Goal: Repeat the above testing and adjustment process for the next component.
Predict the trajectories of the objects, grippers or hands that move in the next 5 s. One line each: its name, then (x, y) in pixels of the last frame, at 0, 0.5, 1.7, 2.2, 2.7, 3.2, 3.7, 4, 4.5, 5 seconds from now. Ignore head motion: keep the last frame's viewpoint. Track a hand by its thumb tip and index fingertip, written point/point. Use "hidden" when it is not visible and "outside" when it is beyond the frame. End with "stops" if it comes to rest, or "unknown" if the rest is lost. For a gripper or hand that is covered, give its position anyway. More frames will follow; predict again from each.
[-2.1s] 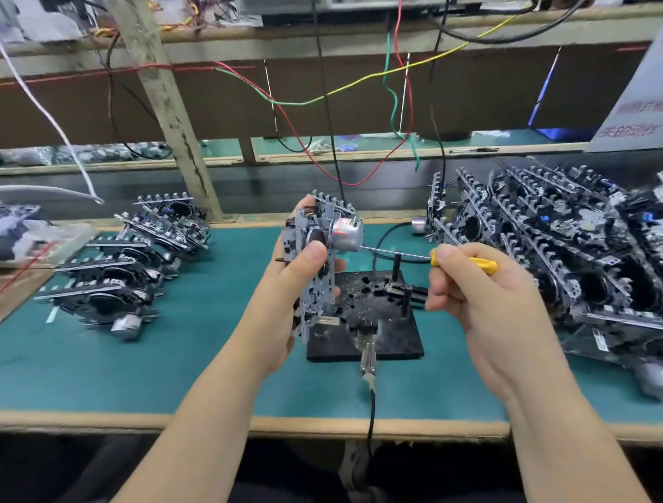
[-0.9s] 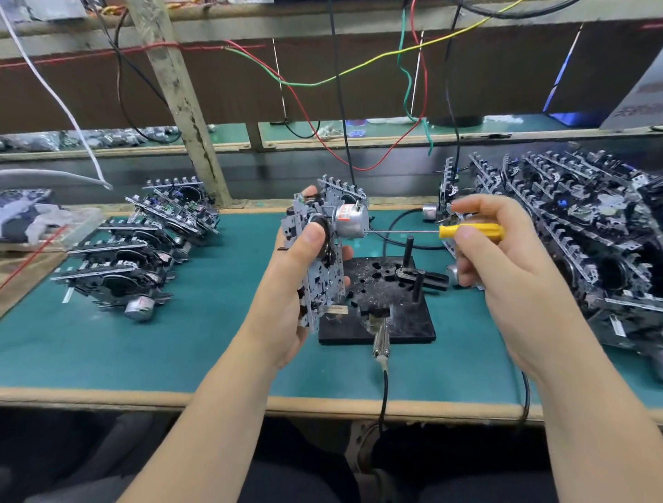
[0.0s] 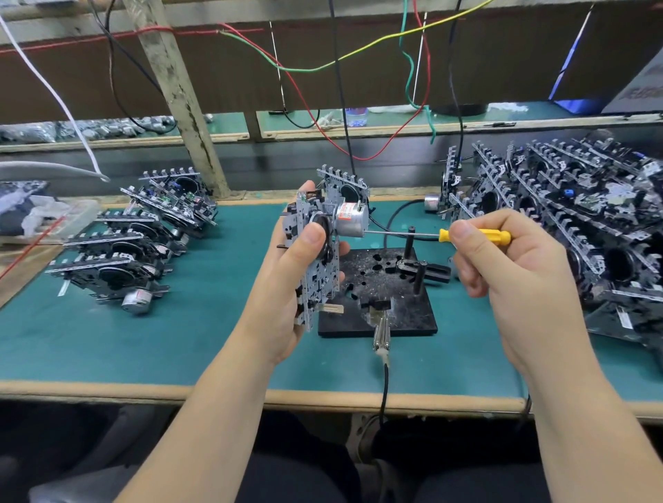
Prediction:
cassette deck mechanism with test tape: (317, 254) (349, 202) (395, 251) (374, 240) (371, 236) (374, 244) stops
yellow-handled screwdriver: (442, 235) (493, 233) (444, 250) (439, 222) (443, 226) (449, 234) (440, 225) (442, 219) (438, 224) (442, 208)
left hand: (325, 233)/(318, 191) (385, 233)/(356, 148) (405, 294)/(411, 208) (340, 282)/(337, 197) (352, 270)/(343, 203) (348, 284)/(332, 207) (344, 289)/(334, 193) (339, 287)/(336, 188) (338, 285)/(333, 200) (342, 228)/(354, 199)
right hand: (457, 222)/(463, 239) (497, 216)/(502, 221) (421, 280)/(403, 221) (406, 273)/(426, 232) (405, 271)/(408, 227) (408, 287)/(412, 214) (412, 282)/(421, 230) (414, 278)/(409, 220) (409, 277)/(404, 222) (402, 230)/(408, 202)

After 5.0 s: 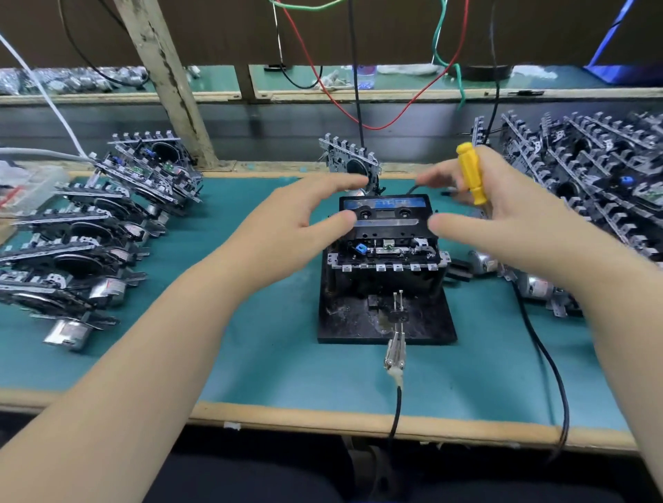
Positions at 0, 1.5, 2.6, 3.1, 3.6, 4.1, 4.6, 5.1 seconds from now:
yellow-handled screwdriver: (479, 197) (469, 221) (473, 258) (470, 261) (467, 269) (469, 267) (463, 265) (461, 265)
metal test probe clip with black cable: (396, 352) (396, 352) (396, 352) (395, 294) stops
left hand: (351, 217)/(367, 180) (345, 285)/(341, 187) (375, 318)/(375, 230) (398, 291)/(373, 236) (411, 294)/(386, 235) (409, 299)/(384, 234) (414, 308)/(389, 236) (416, 313)/(394, 244)
right hand: (426, 222)/(434, 187) (428, 281)/(457, 229) (440, 263)/(425, 232) (434, 264)/(424, 235) (422, 285)/(416, 239) (422, 281)/(420, 232) (414, 281)/(421, 225) (416, 277)/(424, 231)

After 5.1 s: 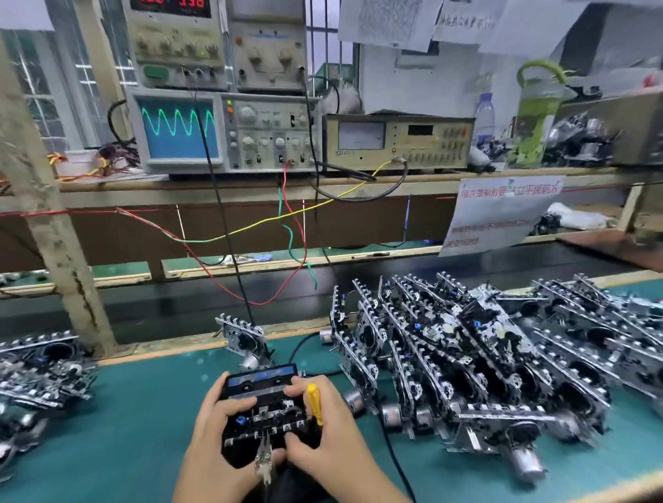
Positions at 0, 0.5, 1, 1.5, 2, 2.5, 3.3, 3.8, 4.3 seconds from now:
cassette deck mechanism with test tape: (263, 404) (264, 404) (263, 406) (262, 406) (263, 405) (289, 406) (195, 435) (189, 442) (200, 427)
yellow-handled screwdriver: (317, 415) (314, 414) (316, 416) (318, 417) (324, 421) (352, 389) (305, 405) (308, 406) (324, 402)
metal test probe clip with black cable: (263, 457) (263, 457) (264, 456) (265, 457) (266, 461) outside stops
left hand: (296, 470)/(266, 408) (289, 465)/(264, 405) (289, 465)/(264, 404) (289, 464)/(263, 403) (275, 458)/(261, 403) (305, 443)/(304, 358) (179, 396)/(216, 359) (172, 404)/(213, 362) (222, 438)/(211, 356)
right hand: (286, 435)/(286, 393) (286, 432)/(285, 394) (289, 429)/(287, 394) (287, 429)/(285, 395) (296, 419)/(290, 390) (353, 392)/(351, 390) (311, 405)/(307, 405) (317, 402)/(313, 408) (328, 384)/(334, 404)

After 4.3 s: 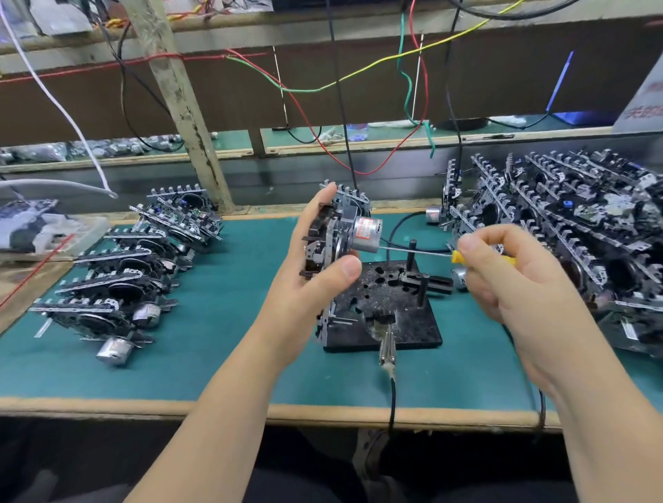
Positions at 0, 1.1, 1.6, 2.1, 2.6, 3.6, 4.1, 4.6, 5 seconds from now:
cassette deck mechanism with test tape: (331, 254) (324, 267) (399, 256) (399, 255) (398, 264) (376, 260) stops
yellow-handled screwdriver: (457, 256) (447, 251) (501, 262) (484, 274) (480, 271) (427, 232) (432, 230) (444, 265) (442, 273)
metal test probe clip with black cable: (387, 349) (387, 349) (387, 349) (387, 349) (387, 349) (387, 349) (387, 329) (384, 303) (383, 302)
left hand: (357, 265)/(339, 192) (334, 250)/(327, 202) (421, 285)/(415, 208) (420, 284)/(409, 207) (411, 298)/(410, 218) (342, 296)/(335, 215) (390, 316)/(368, 245) (386, 310)/(381, 263) (395, 310)/(381, 260)
right hand: (465, 238)/(469, 258) (470, 242)/(467, 256) (515, 237)/(509, 244) (491, 250)/(481, 263) (464, 249)/(453, 258) (415, 293)/(425, 247) (415, 283)/(418, 240) (420, 278)/(425, 269) (410, 295)/(405, 264)

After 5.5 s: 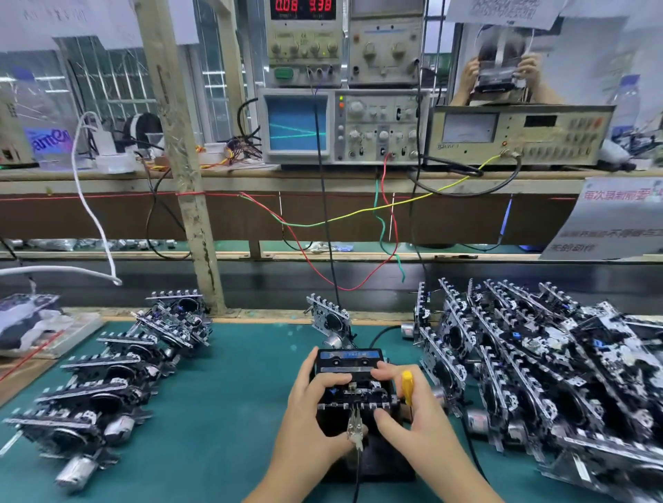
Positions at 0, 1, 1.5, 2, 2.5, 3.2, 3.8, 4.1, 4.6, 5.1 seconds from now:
cassette deck mechanism with test tape: (352, 381) (352, 381) (352, 381) (353, 380) (353, 378) (353, 380) (353, 379) (357, 378) (374, 383) (315, 372)
yellow-handled screwdriver: (408, 396) (407, 395) (405, 396) (405, 395) (406, 394) (406, 396) (410, 400) (418, 392) (454, 387) (417, 366)
metal test probe clip with black cable: (355, 426) (355, 427) (352, 427) (352, 427) (353, 426) (353, 427) (351, 428) (355, 429) (359, 484) (359, 484)
left hand: (365, 432)/(354, 378) (364, 431)/(353, 379) (364, 437)/(356, 383) (367, 437)/(359, 383) (370, 439)/(360, 382) (370, 438)/(361, 384) (369, 440)/(359, 381) (351, 429)/(356, 378) (384, 425)/(388, 344) (302, 344)/(333, 333)
right hand: (376, 414)/(377, 384) (376, 413)/(382, 394) (377, 410)/(376, 379) (378, 411)/(378, 381) (377, 412)/(378, 380) (381, 413)/(380, 385) (384, 410)/(377, 381) (398, 384)/(391, 393) (449, 384)/(450, 387) (428, 360)/(424, 366)

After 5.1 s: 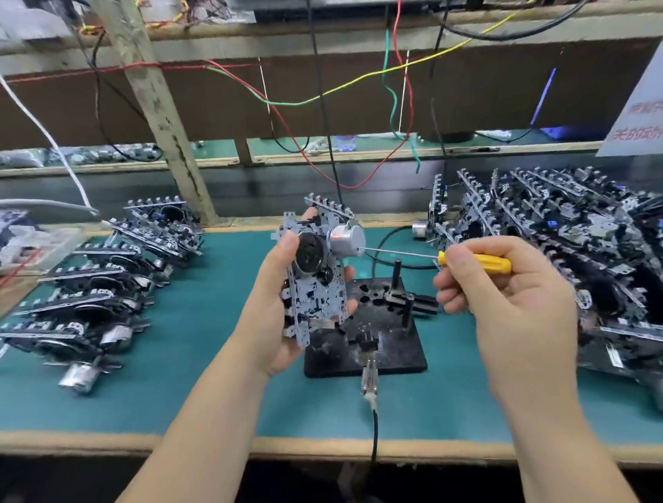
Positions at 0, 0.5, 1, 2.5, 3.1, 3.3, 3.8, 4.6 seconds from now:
cassette deck mechanism with test tape: (316, 272) (306, 293) (301, 291) (384, 281) (358, 279) stops
yellow-handled screwdriver: (441, 258) (424, 272) (417, 268) (489, 276) (420, 255) (415, 247) (421, 254) (426, 293)
metal test probe clip with black cable: (370, 379) (370, 379) (370, 379) (370, 379) (370, 379) (370, 379) (370, 379) (366, 324)
left hand: (297, 240)/(336, 228) (305, 271)/(311, 224) (304, 269)/(301, 218) (396, 314)/(395, 236) (334, 332)/(339, 227) (329, 322)/(326, 234) (333, 328)/(327, 236) (364, 334)/(341, 257)
right hand: (456, 249)/(452, 257) (434, 253)/(436, 285) (429, 264)/(426, 260) (496, 264)/(488, 267) (391, 311)/(403, 261) (393, 314)/(398, 254) (395, 315)/(406, 262) (395, 301)/(415, 279)

